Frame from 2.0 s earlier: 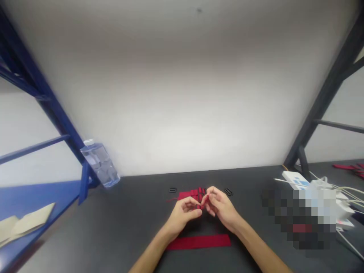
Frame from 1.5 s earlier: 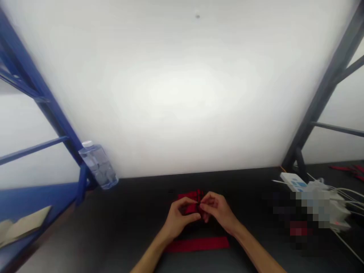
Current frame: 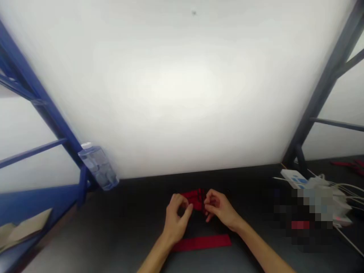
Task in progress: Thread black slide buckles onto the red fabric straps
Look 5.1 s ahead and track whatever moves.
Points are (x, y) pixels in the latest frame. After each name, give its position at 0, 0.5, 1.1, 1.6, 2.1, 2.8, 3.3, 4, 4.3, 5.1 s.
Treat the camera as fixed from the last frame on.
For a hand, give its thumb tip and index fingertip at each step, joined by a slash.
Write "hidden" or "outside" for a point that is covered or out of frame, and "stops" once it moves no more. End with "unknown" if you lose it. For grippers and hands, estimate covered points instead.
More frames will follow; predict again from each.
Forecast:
left hand: (192, 204)/(189, 211) (197, 210)/(198, 218) (195, 204)/(195, 210) (197, 205)/(196, 212) (191, 199)/(190, 207) (192, 203)/(191, 196) (186, 204)/(188, 203) (191, 208)/(194, 200) stops
right hand: (203, 207)/(210, 203) (200, 210)/(210, 210) (197, 215)/(199, 205) (199, 211)/(195, 202) (200, 209)/(197, 198) (206, 203)/(204, 193) (212, 203)/(211, 197) (214, 206)/(206, 202) (215, 204)/(209, 201) (216, 202)/(213, 203)

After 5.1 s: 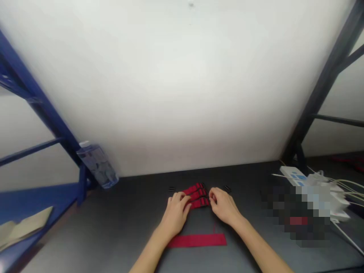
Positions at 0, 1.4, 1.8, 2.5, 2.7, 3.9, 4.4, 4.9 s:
long red fabric strap: (195, 241) (188, 232) (184, 223) (185, 219) (186, 219) (188, 221) (188, 217) (200, 202)
black slide buckle: (227, 189) (224, 189) (211, 192) (205, 198) (203, 204) (199, 209) (197, 205) (194, 206)
left hand: (190, 203)/(194, 200) (210, 235)/(210, 232) (198, 207)/(197, 206) (197, 205)/(195, 206) (198, 208)/(197, 209) (199, 211)/(198, 211) (198, 207)/(196, 208) (198, 207)/(196, 204)
right hand: (215, 199)/(211, 200) (226, 191)/(225, 190) (216, 191)/(212, 192) (208, 197)/(207, 193) (205, 202)/(206, 200) (201, 209)/(203, 206) (202, 203)/(199, 204) (219, 184)/(220, 185)

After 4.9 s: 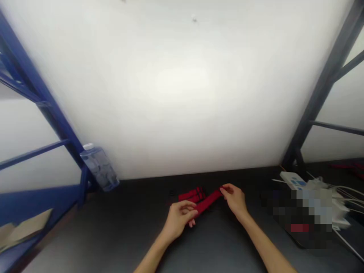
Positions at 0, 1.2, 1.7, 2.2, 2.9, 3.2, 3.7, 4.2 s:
long red fabric strap: (202, 206) (213, 206) (209, 209) (208, 207) (208, 209) (206, 209) (200, 212) (200, 216)
black slide buckle: (173, 193) hidden (171, 192) (188, 202) (193, 208) (193, 209) (194, 210) (197, 214)
left hand: (199, 211)/(197, 208) (171, 195)/(174, 188) (173, 192)/(172, 192) (190, 203)/(189, 203) (194, 208)/(191, 207) (194, 208)/(192, 208) (198, 215)/(195, 212) (201, 218)/(198, 217)
right hand: (221, 188)/(221, 190) (205, 208)/(205, 210) (203, 210)/(204, 213) (204, 205)/(205, 209) (204, 206)/(205, 211) (204, 208)/(205, 212) (201, 212)/(203, 211) (200, 218)/(200, 217)

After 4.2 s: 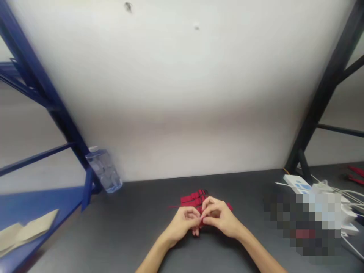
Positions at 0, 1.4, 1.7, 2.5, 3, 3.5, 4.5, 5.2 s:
long red fabric strap: (202, 218) (204, 218) (204, 219) (198, 210) (200, 218) (204, 218) (199, 220) (209, 217)
black slide buckle: (200, 217) (203, 212) (204, 213) (205, 209) (211, 216) (216, 212) (208, 218) (208, 216)
left hand: (203, 221)/(200, 220) (202, 213)/(200, 217) (203, 213)/(200, 216) (194, 209)/(191, 209) (187, 217)/(181, 216) (195, 227)/(194, 214) (185, 222)/(177, 212) (211, 225)/(208, 216)
right hand: (203, 220)/(203, 220) (203, 216)/(206, 210) (204, 217)/(206, 212) (203, 219)/(203, 208) (212, 224)/(209, 212) (218, 219)/(215, 210) (210, 229)/(208, 214) (221, 216)/(221, 215)

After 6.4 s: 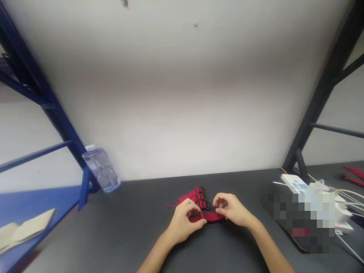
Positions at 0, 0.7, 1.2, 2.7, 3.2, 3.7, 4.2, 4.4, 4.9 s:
long red fabric strap: (205, 217) (207, 214) (203, 216) (202, 214) (204, 212) (198, 211) (196, 210) (197, 213) (199, 207)
black slide buckle: (202, 216) (201, 215) (202, 217) (201, 211) (201, 209) (201, 208) hidden hidden hidden
left hand: (205, 221)/(201, 214) (202, 219)/(198, 213) (203, 219)/(199, 227) (204, 217)/(205, 213) (206, 220)/(206, 217) (203, 216)/(200, 206) (202, 214)/(201, 205) (205, 220)/(203, 209) (195, 206)/(195, 210)
right hand: (218, 211)/(215, 208) (222, 208)/(221, 204) (208, 210)/(207, 210) (203, 211)/(203, 211) (210, 198)/(209, 202) (204, 206)/(207, 206) (203, 210)/(203, 208) (203, 213)/(209, 208) (204, 206)/(210, 203)

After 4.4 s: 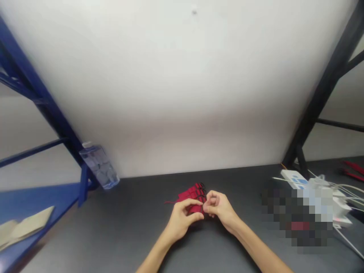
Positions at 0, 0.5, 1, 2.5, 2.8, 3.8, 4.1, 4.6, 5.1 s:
long red fabric strap: (196, 209) (197, 203) (200, 204) (194, 201) (197, 205) (194, 213) stops
black slide buckle: hidden hidden hidden (204, 203) (210, 202) (206, 210) stops
black slide buckle: hidden hidden hidden (197, 201) (203, 202) (200, 211) stops
left hand: (204, 216)/(202, 205) (194, 202)/(193, 207) (199, 207)/(199, 213) (190, 199)/(187, 206) (192, 199)/(193, 201) (185, 212)/(186, 213) (185, 213)/(184, 213) (186, 205)/(191, 201) (186, 205)/(191, 202)
right hand: (202, 209)/(207, 204) (203, 202)/(209, 199) (202, 205)/(203, 199) (205, 205)/(208, 195) (211, 197)/(213, 190) (210, 208)/(206, 203) (209, 208)/(206, 204) (207, 204)/(202, 194) (206, 196)/(203, 186)

